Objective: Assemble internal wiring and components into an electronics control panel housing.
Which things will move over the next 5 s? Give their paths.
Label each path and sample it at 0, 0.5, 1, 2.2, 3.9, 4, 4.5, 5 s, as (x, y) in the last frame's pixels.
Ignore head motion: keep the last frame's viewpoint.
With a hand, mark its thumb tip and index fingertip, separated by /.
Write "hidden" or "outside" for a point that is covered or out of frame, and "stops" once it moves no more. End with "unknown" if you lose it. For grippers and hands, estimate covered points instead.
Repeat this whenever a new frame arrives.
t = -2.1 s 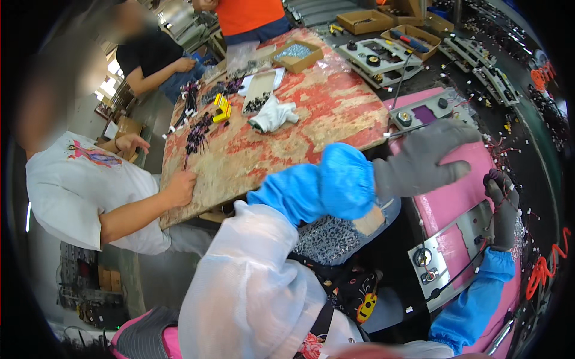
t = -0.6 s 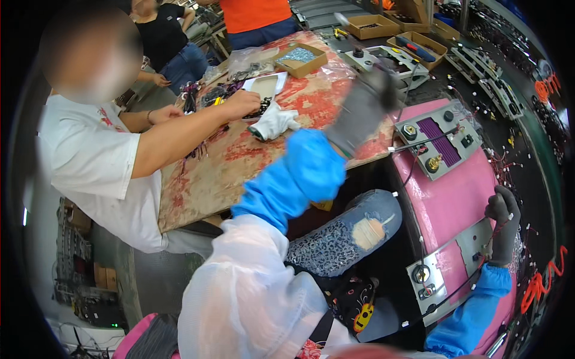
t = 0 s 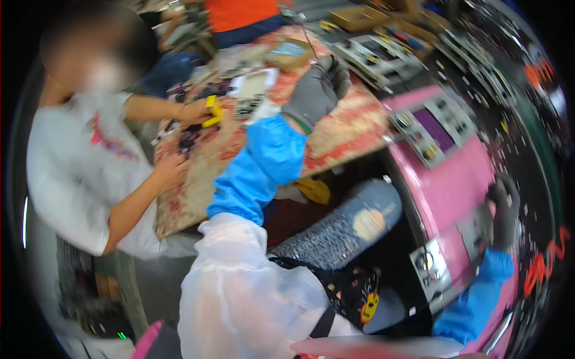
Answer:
grey TIG 160 control panel with yellow switch: (452, 258) (452, 258) (453, 247) (479, 228) (455, 192) (454, 195) (460, 187) (464, 196)
potentiometer with twisted wires: (331, 63) (445, 161) (471, 207) (492, 195) hidden hidden hidden hidden
left hand: (319, 60)/(329, 61) (441, 155)/(449, 160) (473, 214)/(468, 209) (496, 200)/(505, 177) (444, 159)/(457, 156) (443, 161)/(456, 158) (453, 153)/(469, 160) (471, 176)/(480, 155)
right hand: (500, 182)/(495, 177) (535, 233)/(535, 224) (480, 251)/(486, 249) (478, 246)/(503, 241) (498, 240)/(500, 232) (494, 234)/(495, 233) (489, 162)/(492, 154) (491, 177)/(491, 163)

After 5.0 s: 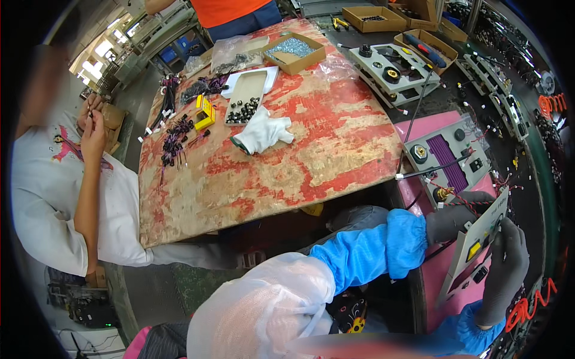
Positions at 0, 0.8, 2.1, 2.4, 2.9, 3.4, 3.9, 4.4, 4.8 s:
grey TIG 160 control panel with yellow switch: (473, 250) (478, 249) (471, 247) (470, 247) (462, 243) (462, 244) (471, 250) stops
left hand: (484, 229)/(497, 207) (487, 232)/(501, 209) (478, 221)/(495, 202) (478, 213)/(495, 207) (474, 207)/(488, 215) (478, 212)/(486, 217) (480, 220)/(497, 208) (486, 227)/(498, 208) (485, 233)/(496, 214)
right hand: (503, 235)/(506, 220) (503, 229)/(504, 224) (502, 233)/(504, 230) (500, 236)/(502, 233) (500, 234)/(502, 227) (499, 226)/(501, 222) (501, 226)/(509, 201) (509, 214)/(512, 199) (503, 232)/(509, 200)

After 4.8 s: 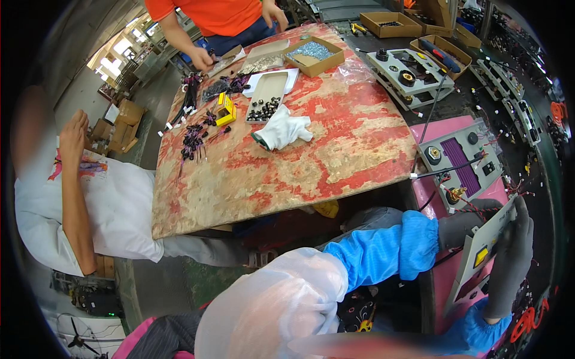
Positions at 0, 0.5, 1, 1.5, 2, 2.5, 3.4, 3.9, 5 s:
grey TIG 160 control panel with yellow switch: (481, 254) hidden hidden hidden (475, 250) (478, 248) (480, 252) (494, 262) (481, 260)
right hand: (511, 230)/(517, 198) (499, 227)/(506, 219) (497, 218)/(502, 215) (498, 214)/(503, 210) (506, 221)/(509, 224) outside unknown

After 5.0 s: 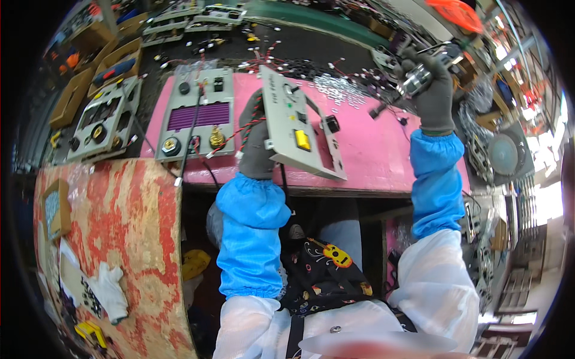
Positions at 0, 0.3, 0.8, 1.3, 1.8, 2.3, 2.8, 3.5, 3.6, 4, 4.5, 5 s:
grey TIG 160 control panel with yellow switch: (304, 127) (301, 124) (323, 115) (306, 105) (318, 142) (317, 149) (319, 147) (319, 146) (320, 146) (318, 145) (319, 149) (319, 150)
silver pneumatic nut driver: (416, 81) (426, 129) (426, 137) stops
left hand: (271, 129)/(274, 110) (268, 110)/(272, 96) (326, 150)/(316, 115) (246, 92)/(266, 75) (298, 107)/(300, 102) (298, 119)/(294, 108) (296, 121)/(294, 106) (308, 127)/(305, 112) (309, 128)/(308, 112) (302, 121)/(290, 103) (302, 122)/(287, 109) (301, 122)/(285, 109)
right hand: (428, 56)/(411, 50) (420, 118)/(418, 120) (389, 103)/(393, 89) (339, 107)/(332, 106) (347, 117)/(353, 115) (330, 116)/(337, 118) (333, 111)/(340, 113) (262, 45)/(241, 41) (258, 43)/(244, 41) (319, 73)/(308, 63) (347, 124)/(338, 113) (343, 126)/(336, 116)

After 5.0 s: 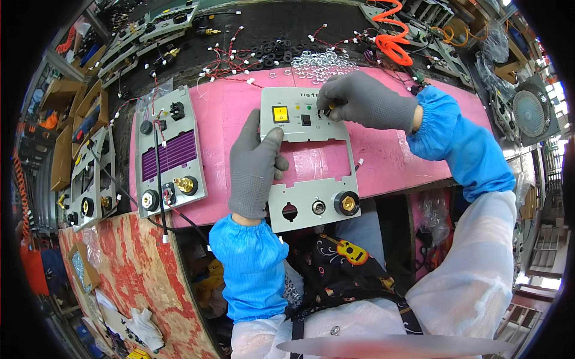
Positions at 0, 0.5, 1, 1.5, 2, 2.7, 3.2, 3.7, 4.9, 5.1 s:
grey TIG 160 control panel with yellow switch: (310, 157) (310, 158) (309, 155) (310, 154) (308, 156) (308, 150) (320, 141) (322, 143) (311, 140) (313, 140)
black knob with yellow cap: (331, 109) (327, 116) (324, 108) (324, 110) (322, 109) (331, 103) (352, 101) (353, 103) (341, 97) (339, 95)
left hand: (279, 132)/(261, 114) (280, 135)/(263, 118) (277, 131)/(273, 114) (278, 130)/(276, 113) (276, 129)/(275, 115) (276, 129)/(259, 107) (285, 128)/(265, 95) (287, 128)/(266, 97) (280, 127)/(253, 99) (280, 125)/(254, 97)
right hand: (337, 118)/(326, 107) (334, 121)/(322, 116) (332, 114)/(311, 101) (331, 110)/(320, 105) (313, 107)/(332, 106) (348, 98)/(341, 88) (356, 98)/(334, 104) (349, 122)/(336, 105) (334, 100)/(356, 93) (350, 98)/(341, 86)

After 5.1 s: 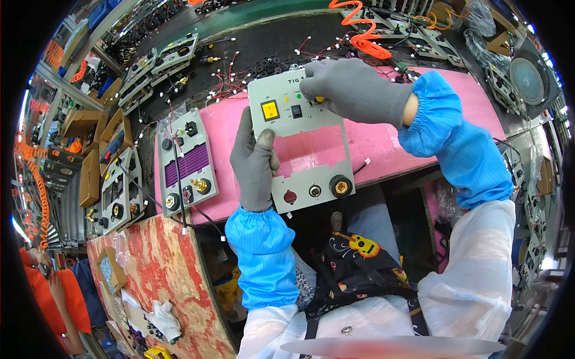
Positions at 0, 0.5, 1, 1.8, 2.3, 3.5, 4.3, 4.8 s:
grey TIG 160 control panel with yellow switch: (303, 139) (306, 139) (301, 138) (304, 138) (308, 135) (308, 139) (308, 138) (314, 136)
black knob with yellow cap: (319, 98) (328, 99) (314, 91) (316, 92) (318, 86) (319, 92) (318, 92) (324, 90)
right hand: (329, 98)/(318, 89) (338, 91)/(324, 91) (328, 91)/(311, 95) (337, 88)/(319, 99) (339, 86)/(323, 88) (331, 97)/(316, 97) (339, 93)/(325, 94) (338, 88)/(322, 93)

